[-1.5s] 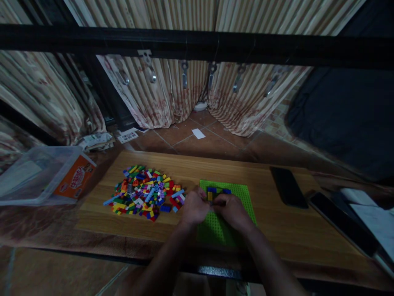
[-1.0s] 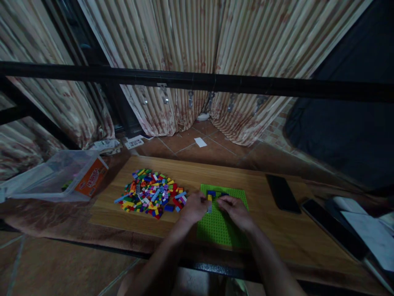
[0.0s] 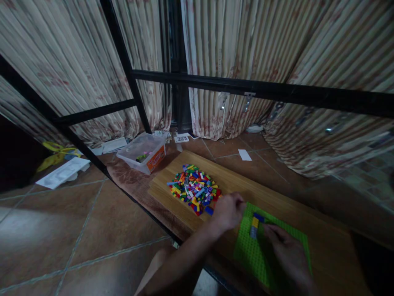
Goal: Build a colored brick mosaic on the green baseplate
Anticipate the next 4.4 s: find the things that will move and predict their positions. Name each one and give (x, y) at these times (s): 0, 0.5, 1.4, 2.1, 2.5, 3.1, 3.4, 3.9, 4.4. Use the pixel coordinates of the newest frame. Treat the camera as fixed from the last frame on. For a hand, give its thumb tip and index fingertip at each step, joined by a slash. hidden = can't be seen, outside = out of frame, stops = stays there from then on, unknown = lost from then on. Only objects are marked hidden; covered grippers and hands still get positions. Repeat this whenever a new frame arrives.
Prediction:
gray brick: hidden hidden (271, 224) (291, 236) (286, 233) (279, 231) (280, 231) (283, 232) (283, 232)
left hand: (241, 205)/(243, 204) (186, 186)/(191, 175) (269, 232)/(272, 220) (255, 223)/(253, 212) (255, 226)/(255, 214) (257, 229)/(258, 216) (263, 241)/(271, 230) (262, 240)/(272, 229) (270, 250)/(278, 235)
right hand: (265, 227)/(262, 228) (266, 224)/(264, 225) (277, 228)/(266, 232) (290, 240)/(287, 239) (283, 237)/(283, 237) (278, 235)/(279, 231) (277, 233)/(278, 231) (297, 233)/(290, 234) (283, 230)/(284, 240)

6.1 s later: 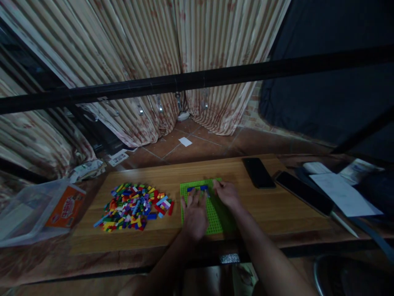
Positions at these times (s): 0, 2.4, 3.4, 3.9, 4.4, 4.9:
small orange brick: hidden hidden (205, 205) (179, 222) (166, 221) (166, 220)
long dark blue brick: (151, 216) (151, 216) (151, 216) (151, 216) (154, 220) (168, 201)
left hand: (201, 209)/(205, 195) (117, 204)/(119, 201) (205, 205)/(206, 217) (135, 202)/(140, 202) (149, 223)/(156, 218) (170, 204)/(173, 201)
right hand: (214, 182)/(214, 192) (210, 192)/(213, 195) (205, 212)/(202, 210) (180, 225)/(178, 227) (170, 221)/(168, 220) (181, 211)/(177, 206)

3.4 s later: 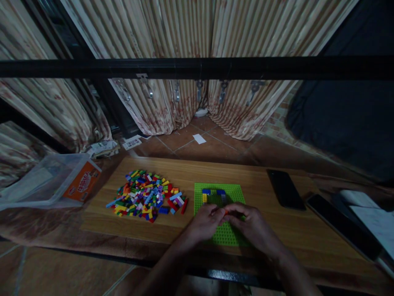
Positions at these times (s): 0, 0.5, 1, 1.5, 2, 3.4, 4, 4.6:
small orange brick: (226, 210) (194, 221) (179, 216) stops
long dark blue brick: (164, 210) (164, 210) (166, 212) (187, 197) (217, 207) (226, 209) stops
left hand: (225, 210)/(224, 223) (151, 190)/(155, 190) (161, 214)/(168, 210) (189, 201)/(191, 197) (217, 206)/(218, 208) (226, 228)/(222, 208) stops
right hand: (225, 217)/(221, 215) (195, 225)/(191, 226) (183, 217)/(179, 215) (198, 210)/(194, 204) (214, 213)/(212, 202) (231, 209)/(229, 206) (229, 207)/(228, 212) (227, 207)/(229, 211)

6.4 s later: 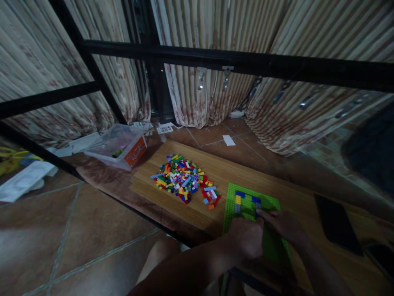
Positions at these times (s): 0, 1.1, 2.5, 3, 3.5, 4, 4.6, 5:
left hand: (262, 246)/(262, 224) (201, 167)/(203, 167) (198, 187)/(202, 190) (195, 188)/(201, 184) (184, 173)/(189, 172) (183, 171)/(186, 173) (157, 156)/(157, 154) (134, 158)/(133, 156)
right hand: (257, 211)/(268, 227) (206, 193)/(208, 191) (207, 203)/(203, 197) (208, 201)/(206, 195) (205, 179)/(202, 177) (201, 182)/(202, 181) (205, 177)/(204, 177) (192, 168)/(191, 169)

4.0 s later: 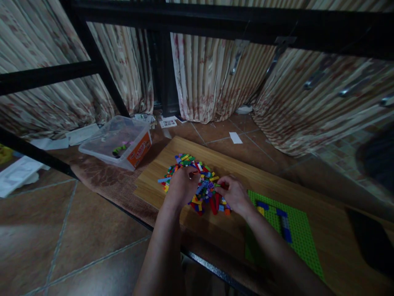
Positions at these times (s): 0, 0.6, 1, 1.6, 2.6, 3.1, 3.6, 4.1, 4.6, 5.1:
small dark blue brick: hidden hidden hidden (199, 171) (315, 224) (295, 220) (278, 215) (275, 212) (273, 213) (272, 212)
left hand: (199, 176)/(202, 178) (170, 158)/(170, 154) (143, 159)/(141, 157) (156, 157)/(155, 154) (266, 206)/(268, 202) (262, 210)/(264, 202) (265, 215)/(268, 208) (266, 220)/(268, 214) (268, 218)/(268, 213) (269, 216)/(269, 212)
right hand: (217, 187)/(217, 185) (223, 182)/(221, 181) (208, 171)/(206, 172) (200, 171)/(195, 168) (312, 229)/(309, 216) (296, 225)/(292, 212) (282, 218)/(274, 210) (282, 216)/(275, 211) (278, 213)/(278, 211) (277, 212)/(276, 215)

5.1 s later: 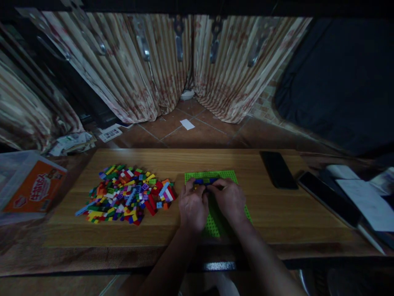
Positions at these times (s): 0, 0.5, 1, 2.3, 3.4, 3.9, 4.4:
left hand: (204, 193)/(205, 189) (203, 192)/(205, 189) (203, 192)/(205, 191) (191, 192)/(196, 183) (196, 182)/(196, 178) (198, 183)/(196, 179) (198, 185)/(197, 182)
right hand: (210, 185)/(212, 188) (209, 185)/(209, 187) (208, 184)/(210, 187) (209, 191)/(208, 188) (212, 178)/(214, 173) (206, 181)/(211, 175) (207, 183)/(208, 177)

